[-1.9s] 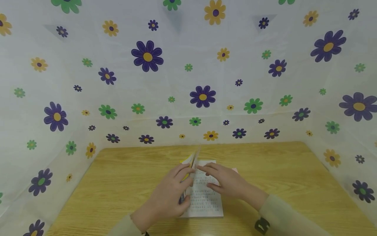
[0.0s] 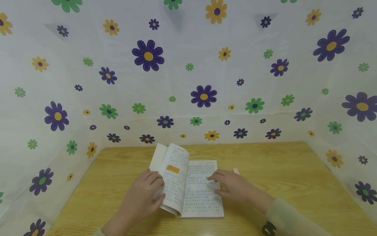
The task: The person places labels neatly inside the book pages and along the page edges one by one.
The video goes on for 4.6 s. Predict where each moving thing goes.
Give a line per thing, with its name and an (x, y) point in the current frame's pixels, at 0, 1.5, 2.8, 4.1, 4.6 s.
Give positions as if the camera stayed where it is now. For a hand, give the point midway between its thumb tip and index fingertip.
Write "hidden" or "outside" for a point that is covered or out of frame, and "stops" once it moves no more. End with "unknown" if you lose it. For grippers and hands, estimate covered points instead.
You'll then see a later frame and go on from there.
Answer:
left hand: (160, 185) (162, 192) (165, 193) stops
right hand: (203, 181) (205, 190) (207, 191) (221, 182) (227, 175)

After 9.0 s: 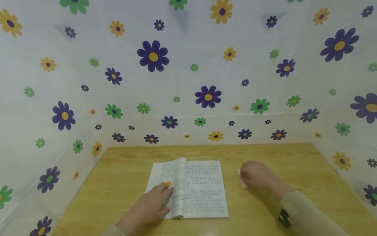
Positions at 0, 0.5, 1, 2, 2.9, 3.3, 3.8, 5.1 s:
pink sticky label strip: (240, 172) (240, 172) (240, 170) (238, 163) (238, 164) (235, 163) (232, 163) (224, 165)
right hand: (232, 174) (232, 171) (232, 168) (230, 164) (232, 160) (231, 160) (229, 161) (220, 162)

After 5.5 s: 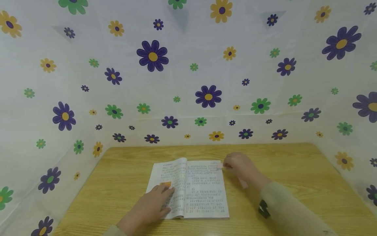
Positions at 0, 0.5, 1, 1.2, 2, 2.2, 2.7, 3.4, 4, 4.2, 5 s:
right hand: (217, 163) (216, 163) (214, 165) (214, 166) (211, 166) (211, 166) (209, 165) (207, 166) (209, 169) (209, 170) (215, 175)

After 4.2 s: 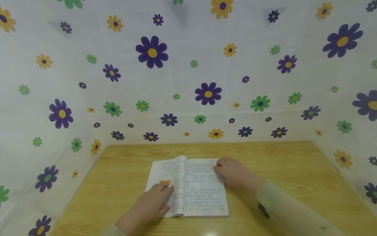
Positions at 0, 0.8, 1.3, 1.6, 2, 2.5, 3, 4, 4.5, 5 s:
right hand: (209, 168) (214, 173) (218, 174) (221, 174) (225, 174) (229, 172) stops

